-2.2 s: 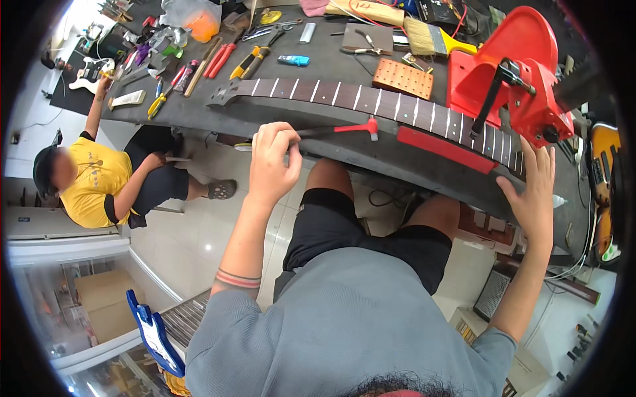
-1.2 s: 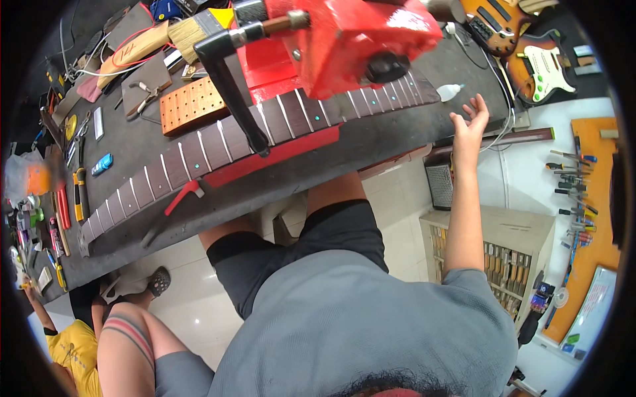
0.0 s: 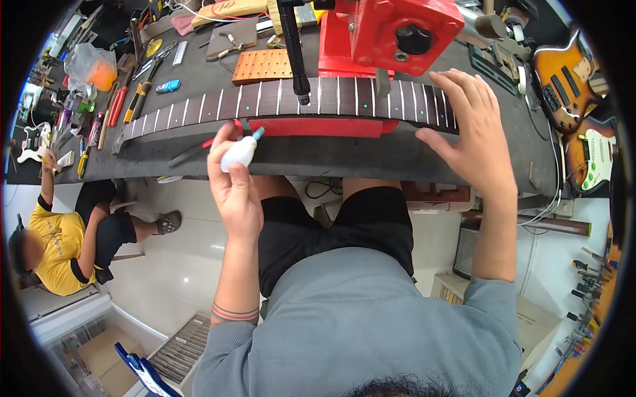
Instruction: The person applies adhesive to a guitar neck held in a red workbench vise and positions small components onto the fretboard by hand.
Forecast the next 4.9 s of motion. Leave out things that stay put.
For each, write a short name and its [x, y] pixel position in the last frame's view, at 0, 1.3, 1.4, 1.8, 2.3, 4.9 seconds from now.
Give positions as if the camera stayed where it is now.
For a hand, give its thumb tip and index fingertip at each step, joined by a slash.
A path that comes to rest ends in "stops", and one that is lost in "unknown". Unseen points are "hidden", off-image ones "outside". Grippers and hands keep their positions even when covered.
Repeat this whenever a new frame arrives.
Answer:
small white glue bottle with blue nozzle: [240, 152] [252, 149] [253, 150] [254, 155] [259, 167] [316, 117]
left hand: [230, 163]/[234, 137] [238, 158]/[247, 132] [237, 160]/[249, 131] [237, 166]/[248, 138] [251, 178]/[249, 149] [321, 117]/[307, 98]
right hand: [427, 123]/[438, 76] [424, 126]/[404, 75] [425, 125]/[405, 75] [422, 125]/[403, 77] [417, 126]/[400, 72] unknown

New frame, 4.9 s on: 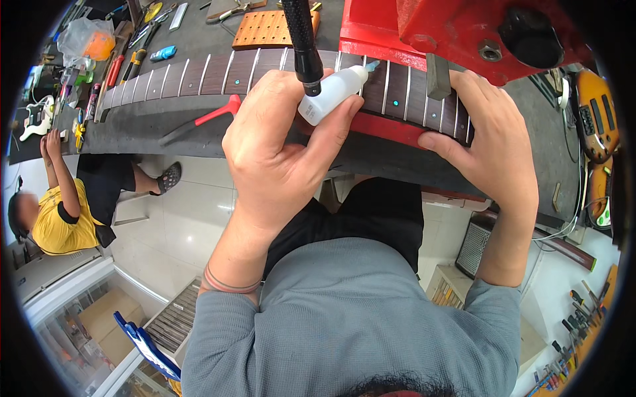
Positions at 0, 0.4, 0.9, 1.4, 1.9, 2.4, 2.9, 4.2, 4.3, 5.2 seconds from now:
small white glue bottle with blue nozzle: [333, 93] [333, 94] [334, 92] [332, 107] [329, 120] [326, 133] [324, 145] [205, 9] [208, 20] [211, 30]
guitar neck with dark fretboard: hidden [278, 65] [278, 64] [284, 69] [286, 71] [286, 72] [288, 72] [276, 74] [275, 75] [308, 76]
left hand: [337, 101]/[320, 76] [352, 105]/[317, 99] [354, 104]/[312, 106] [343, 115]/[323, 88] [339, 127]/[320, 98] [337, 141]/[318, 112] [333, 152]/[315, 123] [207, 17]/[207, 9] [208, 30]/[211, 20] [256, 105]/[290, 62]

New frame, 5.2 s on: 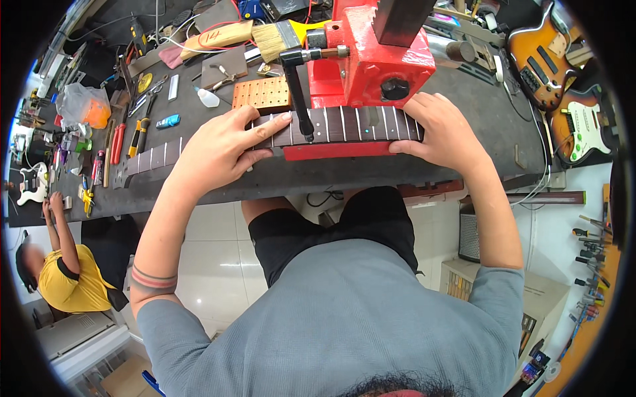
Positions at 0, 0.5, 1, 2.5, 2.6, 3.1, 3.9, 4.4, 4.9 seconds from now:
guitar neck with dark fretboard: [296, 128] [300, 126] [302, 125] [303, 116] [303, 116] [307, 118] [308, 123] stops
steel press lever with brown leather grip: [458, 51] [458, 56] [551, 91] [457, 197] [456, 197] [449, 189] [453, 186] [447, 178] [443, 173]
left hand: [262, 155]/[282, 120] [262, 152]/[284, 120] [265, 148]/[293, 115] [268, 147]/[292, 110] [269, 147]/[292, 110] [271, 146]/[294, 110] [268, 145]/[296, 112] [265, 148]/[291, 115] [268, 154]/[286, 111]
right hand: [395, 146]/[398, 103] [430, 29]/[403, 26] [570, 129]/[562, 65] [444, 242]/[491, 145] [443, 241]/[489, 144] [443, 189]/[455, 148] [444, 184]/[451, 156] [436, 173]/[442, 156] [435, 165]/[439, 163]

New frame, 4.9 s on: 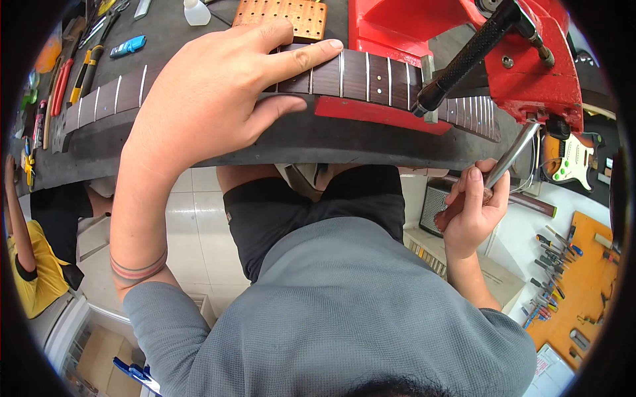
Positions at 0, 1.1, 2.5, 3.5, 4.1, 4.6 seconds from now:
guitar neck with dark fretboard: [310, 73] [266, 55] stops
black ratchet handle: [463, 60] hidden [402, 52] stops
right hand: [477, 165]/[479, 163] [473, 167]/[477, 160] [413, 170]/[411, 162] [353, 153]/[346, 149] [351, 161]/[345, 156] [350, 164]/[345, 160]

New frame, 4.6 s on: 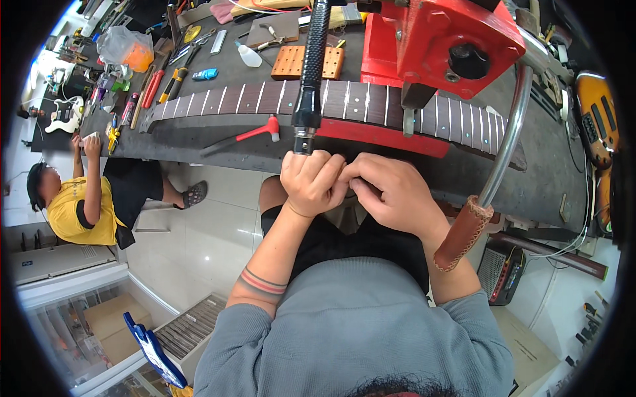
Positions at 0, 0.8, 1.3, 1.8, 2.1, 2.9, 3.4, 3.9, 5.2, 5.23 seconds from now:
small white glue bottle with blue nozzle: [249, 56] [249, 56] [249, 56] [251, 56] [238, 44] [267, 152] [332, 130] [371, 104] [369, 113] [370, 113]
left hand: [341, 167]/[339, 160] [341, 165]/[339, 159] [214, 75]/[199, 63] [261, 60]/[257, 51] [245, 40]/[237, 42] [275, 158]/[259, 139] [345, 134]/[325, 102] [357, 125]/[344, 97] [361, 131]/[354, 106] [361, 131]/[354, 107]
right hand: [357, 185]/[353, 181] [359, 184]/[353, 182] [364, 195]/[354, 191] [336, 200]/[322, 194] [339, 199]/[329, 193] [336, 200]/[325, 194] [336, 202]/[328, 195] [338, 205]/[321, 194] [332, 199]/[320, 195] [332, 198]/[321, 195]

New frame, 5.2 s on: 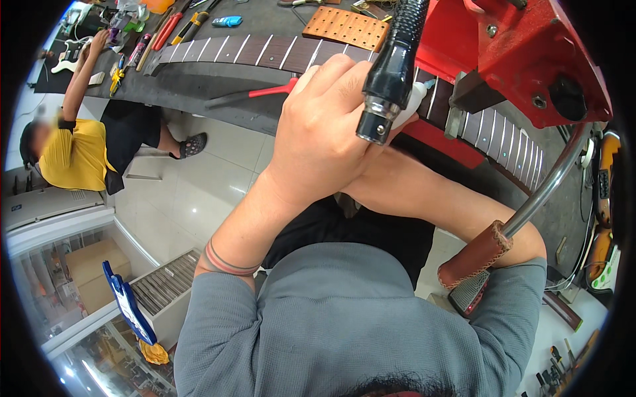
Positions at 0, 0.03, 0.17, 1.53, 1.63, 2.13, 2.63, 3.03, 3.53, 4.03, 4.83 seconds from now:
small white glue bottle with blue nozzle: [412, 100] [413, 100] [412, 103] [413, 101] [413, 102] [409, 111] [401, 122] [394, 131] [387, 141] [384, 150] [365, 104]
left hand: [395, 116]/[398, 88] [395, 117]/[398, 88] [395, 119]/[398, 91] [391, 114]/[401, 92] [391, 115]/[401, 92] [388, 123]/[398, 99] [384, 134]/[391, 111] [383, 142]/[392, 118] [379, 150]/[387, 127] [377, 157]/[385, 136] [373, 110]/[367, 87]

